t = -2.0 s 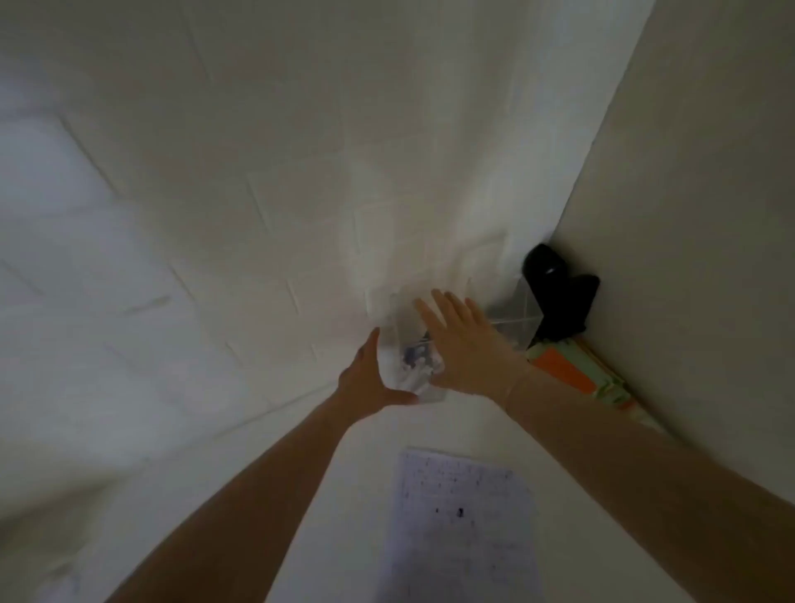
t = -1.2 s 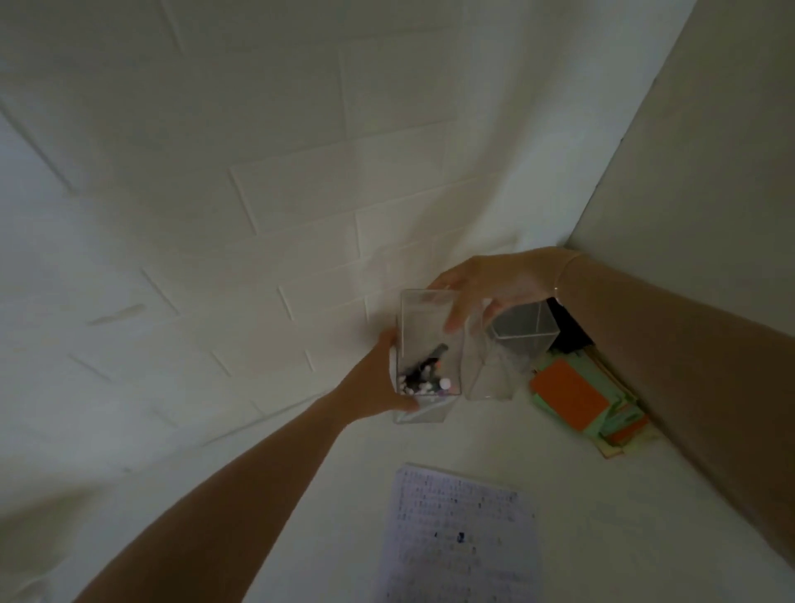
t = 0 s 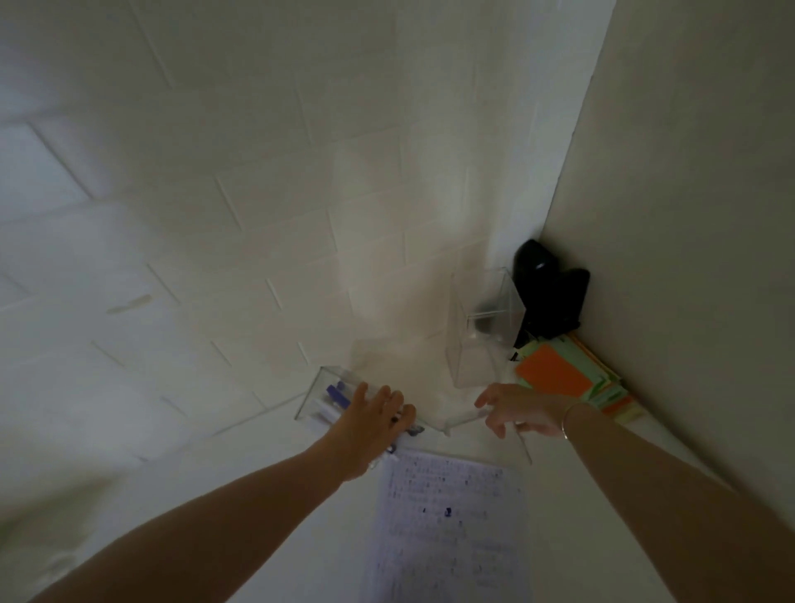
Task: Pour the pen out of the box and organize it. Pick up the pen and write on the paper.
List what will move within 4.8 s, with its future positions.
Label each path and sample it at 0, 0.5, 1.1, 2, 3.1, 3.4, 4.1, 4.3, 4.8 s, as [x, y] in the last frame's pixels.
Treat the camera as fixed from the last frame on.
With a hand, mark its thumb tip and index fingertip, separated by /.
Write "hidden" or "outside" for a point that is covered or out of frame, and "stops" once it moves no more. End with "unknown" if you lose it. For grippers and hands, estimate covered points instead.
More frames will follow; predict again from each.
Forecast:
clear plastic pen box with hinged lid: [366, 413] [372, 375] [379, 360] [411, 317] [413, 334] stops
bunch of assorted pens: [360, 413] [426, 458] [448, 479] stops
white click pen with red logo: hidden hidden [401, 508] [401, 508] [401, 508] [401, 508] [416, 518] [416, 503] [471, 537]
left hand: [355, 465]/[396, 403] [337, 431]/[397, 381] [357, 423]/[416, 383] [408, 363]/[370, 291] [394, 410]/[384, 412] [396, 472]/[401, 479] [405, 542]/[416, 528] [410, 532]/[421, 514] [456, 588]/[471, 595]
right hand: [498, 435]/[473, 412] [485, 435]/[457, 394] [494, 436]/[472, 379] [421, 304]/[417, 291] [430, 337]/[436, 344] [477, 453]/[468, 459] [418, 550]/[420, 531] [419, 532]/[428, 530] [488, 505]/[478, 538]

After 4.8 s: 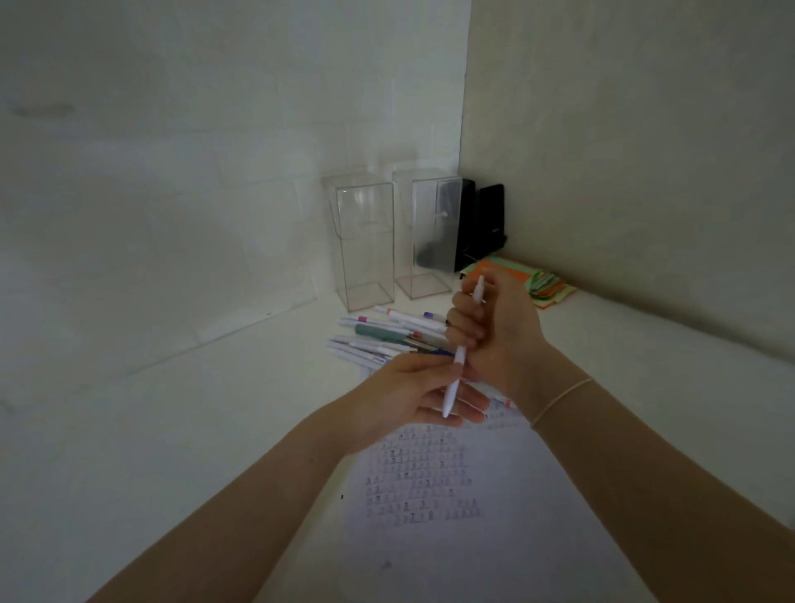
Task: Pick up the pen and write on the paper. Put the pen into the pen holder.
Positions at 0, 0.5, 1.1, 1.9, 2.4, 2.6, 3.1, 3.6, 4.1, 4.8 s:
white click pen with red logo: [462, 348] [474, 347] [546, 386] [536, 388] [538, 387] [536, 389] [545, 384] [486, 345] [471, 348] [399, 208]
left hand: [460, 365]/[478, 384] [468, 369]/[489, 378] [479, 470]/[486, 387] [479, 466]/[483, 384] [479, 466]/[484, 383] [479, 468]/[482, 385] [477, 438]/[482, 383] [454, 395]/[463, 393] [450, 399]/[462, 385] [359, 236]/[355, 175]
right hand: [472, 274]/[471, 290] [442, 326]/[455, 356] [494, 376]/[496, 402] [493, 396]/[500, 413] [493, 394]/[502, 412] [492, 398]/[496, 416] [488, 385]/[501, 405] [517, 284]/[471, 348] [486, 284]/[470, 355] [384, 198]/[388, 199]

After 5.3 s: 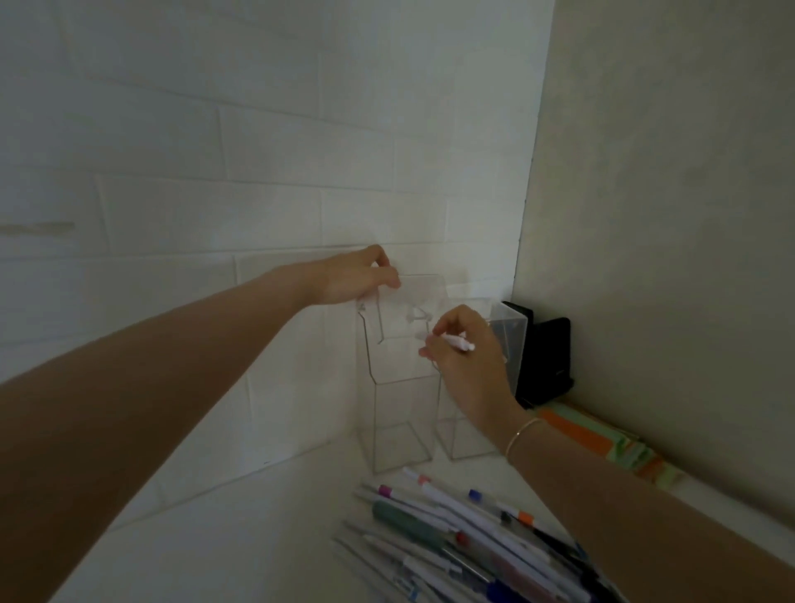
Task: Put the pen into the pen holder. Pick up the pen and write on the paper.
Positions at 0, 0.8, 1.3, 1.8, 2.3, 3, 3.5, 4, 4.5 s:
clear plastic pen box with hinged lid: [399, 377] [410, 400] stops
white click pen with red logo: [452, 341] [430, 369] [412, 432] [410, 435] stops
white marker with dark blue band: [527, 567] [527, 567] [527, 567] [527, 567] [477, 534] [509, 447] [552, 493] outside outside
left hand: [405, 283]/[391, 282] [437, 234]/[396, 256] [417, 240]/[408, 195] [434, 427]/[448, 417] [447, 524]/[451, 519] [506, 475]/[518, 506] [550, 533]/[545, 573] outside outside
right hand: [431, 338]/[436, 338] [416, 393]/[422, 389] [409, 392]/[416, 406] [485, 510]/[487, 507] [501, 531]/[497, 516] [498, 405]/[509, 407] [493, 477]/[521, 521] outside outside

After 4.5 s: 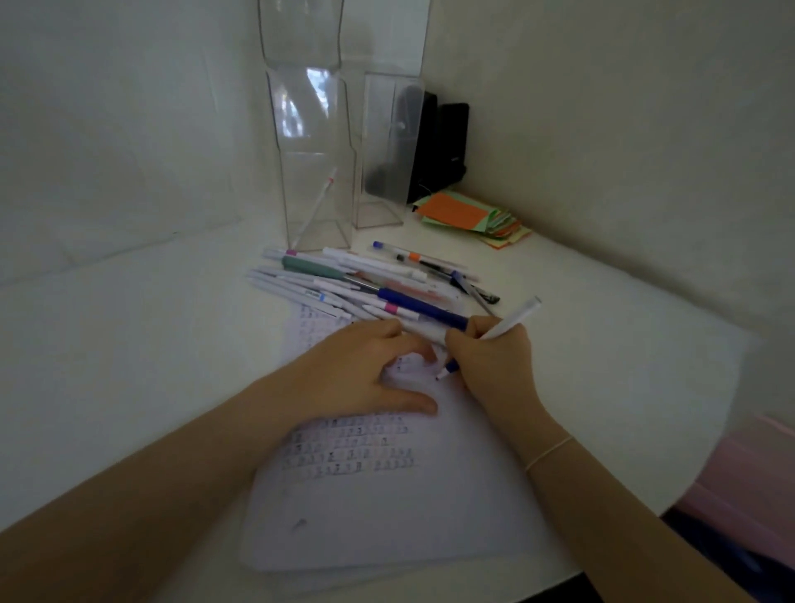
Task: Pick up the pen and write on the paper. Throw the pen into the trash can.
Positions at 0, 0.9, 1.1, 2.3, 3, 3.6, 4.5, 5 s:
white marker with dark blue band: [489, 337] [489, 336] [490, 337] [481, 334] [452, 342] [673, 346] hidden hidden
white marker cap: hidden hidden hidden [399, 334] [390, 334] [606, 346] hidden hidden
left hand: [440, 411]/[442, 356] [440, 408]/[441, 354] [439, 408]/[440, 356] [409, 338]/[410, 330] [416, 305]/[418, 334] [561, 319]/[569, 319] [702, 404]/[706, 396] [404, 282]/[436, 282]
right hand: [455, 340]/[464, 353] [456, 340]/[456, 354] [453, 339]/[455, 350] [461, 306]/[451, 320] [447, 308]/[426, 361] [690, 312]/[664, 338] outside/[783, 558] [503, 304]/[476, 290]

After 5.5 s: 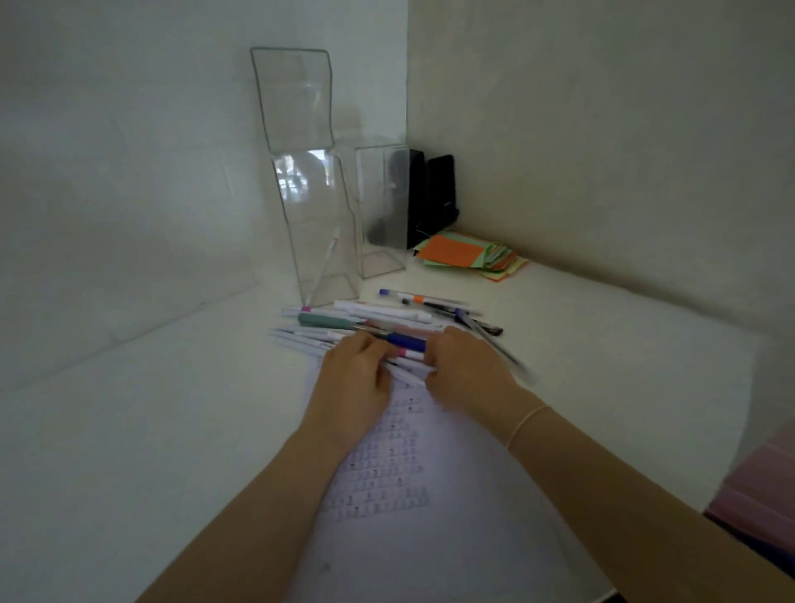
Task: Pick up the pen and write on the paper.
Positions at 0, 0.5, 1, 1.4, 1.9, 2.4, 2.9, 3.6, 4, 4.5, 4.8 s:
white click pen with red logo: [412, 366] [425, 315] [422, 340] [511, 339] [499, 362] [495, 363] [494, 365] [496, 374] [484, 359] [427, 224] [328, 117]
left hand: [386, 367]/[396, 358] [408, 346]/[413, 334] [419, 355]/[428, 352] [454, 435]/[456, 370] [453, 441]/[453, 372] [455, 440]/[455, 371] [455, 444]/[456, 372] [447, 406]/[456, 390] [443, 390]/[443, 394] [366, 329]/[359, 304] [334, 329]/[337, 326]
right hand: [434, 369]/[429, 357] [434, 280]/[427, 296] [421, 279]/[406, 321] [444, 340]/[452, 348] [452, 374]/[455, 387] [453, 373]/[463, 392] [450, 374]/[455, 389] [463, 337]/[447, 377] [531, 309]/[494, 352] [417, 208]/[408, 221] [336, 95]/[338, 79]

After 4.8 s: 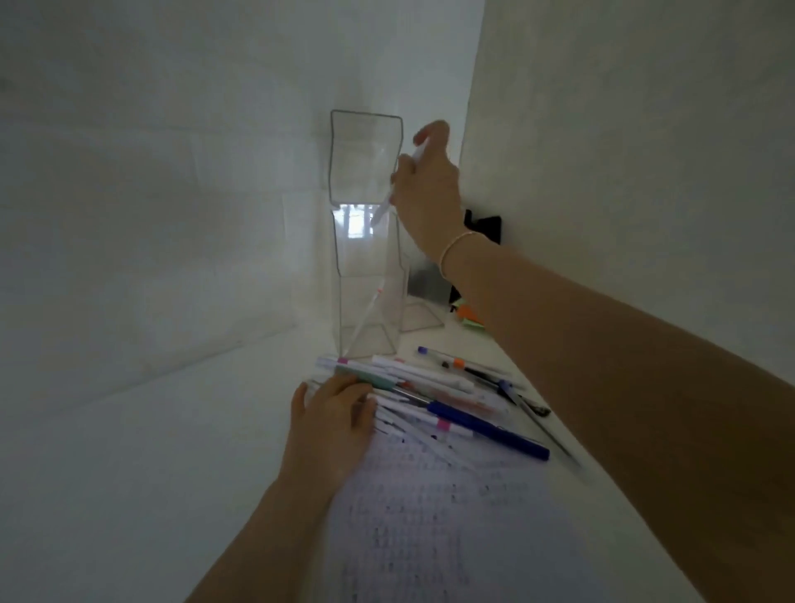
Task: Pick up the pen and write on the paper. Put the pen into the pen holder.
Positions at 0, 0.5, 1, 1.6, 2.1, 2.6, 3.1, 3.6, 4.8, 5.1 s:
white click pen with red logo: [401, 184] [377, 270] [368, 311] stops
white marker with pink band: [420, 415] [420, 415] [393, 380] [444, 359] [436, 384] [521, 382] [552, 445] [545, 445] [542, 445] [538, 452]
white marker cap: hidden hidden hidden hidden hidden hidden [418, 426] [418, 426] [444, 450] [445, 454]
left hand: [375, 393]/[375, 386] [369, 394]/[376, 385] [368, 364]/[377, 357] [409, 394]/[417, 382] [417, 396]/[421, 396] [422, 406]/[405, 429] [453, 475]/[417, 441] [454, 478]/[418, 443] [460, 454]/[454, 458] [462, 464]/[461, 456]
right hand: [409, 163]/[415, 149] [366, 255]/[358, 244] [398, 389]/[406, 393] [401, 357]/[411, 378] [403, 367]/[394, 391] [463, 372]/[473, 389] [507, 452]/[520, 477] [503, 454]/[516, 478] [527, 414]/[507, 432] [526, 414]/[514, 458]

